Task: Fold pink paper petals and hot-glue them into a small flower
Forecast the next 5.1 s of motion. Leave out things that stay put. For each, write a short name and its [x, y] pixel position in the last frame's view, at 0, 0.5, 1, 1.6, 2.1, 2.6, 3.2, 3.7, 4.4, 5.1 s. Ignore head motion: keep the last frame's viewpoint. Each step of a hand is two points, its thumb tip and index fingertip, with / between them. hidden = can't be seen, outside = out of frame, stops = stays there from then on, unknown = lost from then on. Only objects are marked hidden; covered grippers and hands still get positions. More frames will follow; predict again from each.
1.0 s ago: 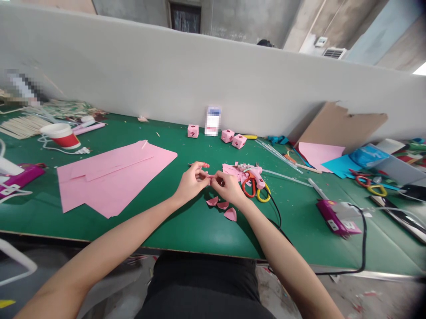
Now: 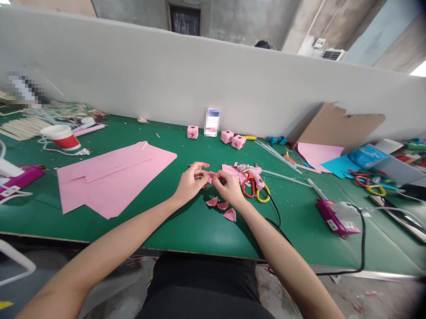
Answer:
right hand: [214, 179]/[218, 185] [215, 175]/[216, 184] [211, 177]/[217, 186] [211, 178]/[214, 188] [211, 175]/[212, 179] [212, 176]/[212, 181] [214, 174]/[212, 179] [214, 174]/[213, 178] [213, 176]/[213, 179] [254, 170]/[264, 174]

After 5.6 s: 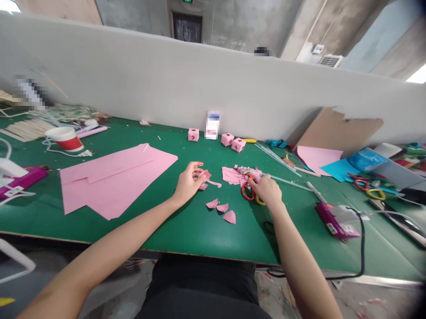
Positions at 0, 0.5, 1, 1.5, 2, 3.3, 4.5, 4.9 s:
pink hot glue gun: [256, 175] [251, 164] [246, 166] [237, 169] [235, 171] [235, 171] [235, 171] [242, 167]
right hand: [249, 178]/[261, 181] [248, 169]/[253, 177] [237, 173]/[247, 177] [232, 178]/[240, 180] [232, 179]/[236, 179] [231, 179]/[236, 179] [231, 180]/[237, 179] [234, 174]/[241, 176]

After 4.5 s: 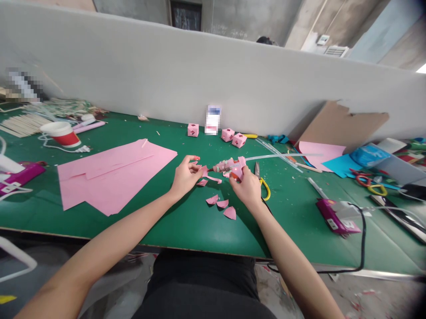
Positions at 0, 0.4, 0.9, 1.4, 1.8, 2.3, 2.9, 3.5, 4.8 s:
pink hot glue gun: [236, 167] [243, 163] [249, 171] stops
pink paper petal: [203, 170] [205, 171] [207, 172] [212, 177] [213, 179] [213, 180] [213, 178] [213, 179] [212, 176]
left hand: [205, 169]/[200, 161] [205, 171]/[200, 161] [206, 171]/[203, 162] [213, 176]/[209, 166] [214, 177]/[210, 168] [214, 177]/[210, 169] [214, 176]/[209, 168] [214, 177]/[209, 165] [217, 179]/[211, 165]
right hand: [232, 175]/[238, 175] [235, 170]/[242, 172] [243, 169]/[253, 170] [218, 177]/[215, 180] [216, 180]/[214, 180] [213, 177]/[215, 184] [216, 179]/[214, 180] [214, 178]/[217, 184] [216, 175]/[217, 181]

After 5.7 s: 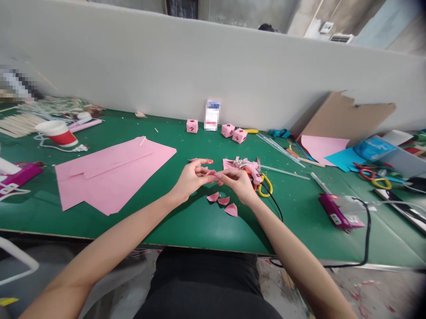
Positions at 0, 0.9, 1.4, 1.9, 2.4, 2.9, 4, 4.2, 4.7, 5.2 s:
right hand: [216, 176]/[214, 177] [213, 177]/[214, 181] [222, 169]/[215, 176] [216, 177]/[214, 180] [213, 176]/[217, 181] [222, 168]/[217, 176] [217, 176]/[219, 185] [215, 180]/[220, 187] [223, 172]/[217, 168] [225, 168]/[218, 168]

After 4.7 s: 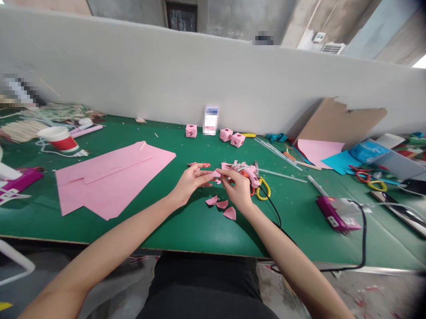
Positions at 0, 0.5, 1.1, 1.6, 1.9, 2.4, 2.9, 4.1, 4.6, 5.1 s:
pink paper petal: [216, 175] [214, 175] [215, 182] [221, 197] stops
left hand: [214, 175]/[209, 167] [213, 176]/[207, 162] [205, 170]/[204, 162] [196, 167]/[202, 161] [208, 151]/[215, 144] [217, 128]/[218, 118] [216, 127]/[218, 119] [200, 184]/[209, 177] unknown
right hand: [221, 176]/[215, 172] [223, 172]/[216, 171] [219, 180]/[221, 185] [225, 194]/[231, 199] [224, 192]/[230, 199] [226, 190]/[228, 198] [226, 189]/[228, 197] unknown

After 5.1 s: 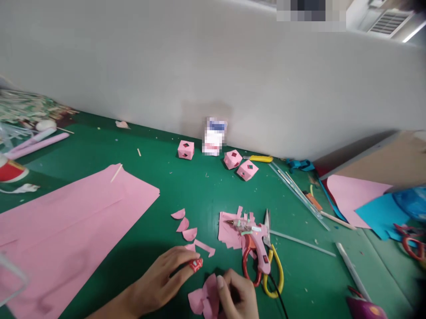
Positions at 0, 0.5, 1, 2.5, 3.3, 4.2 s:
pink paper petal: [190, 248] [203, 275] [210, 260] [204, 268] [207, 258] [206, 254]
pink paper petal: [190, 234] [190, 234] hidden [188, 228] [201, 254] [198, 249]
left hand: [185, 271]/[199, 268] outside [204, 277]/[206, 250] [199, 218]/[202, 206] [204, 259]/[205, 245] [201, 254]/[201, 244]
right hand: [217, 276]/[218, 301] [216, 277]/[204, 273] [216, 258]/[212, 256] [212, 263]/[207, 261] [214, 263]/[208, 257] [209, 264]/[205, 266]

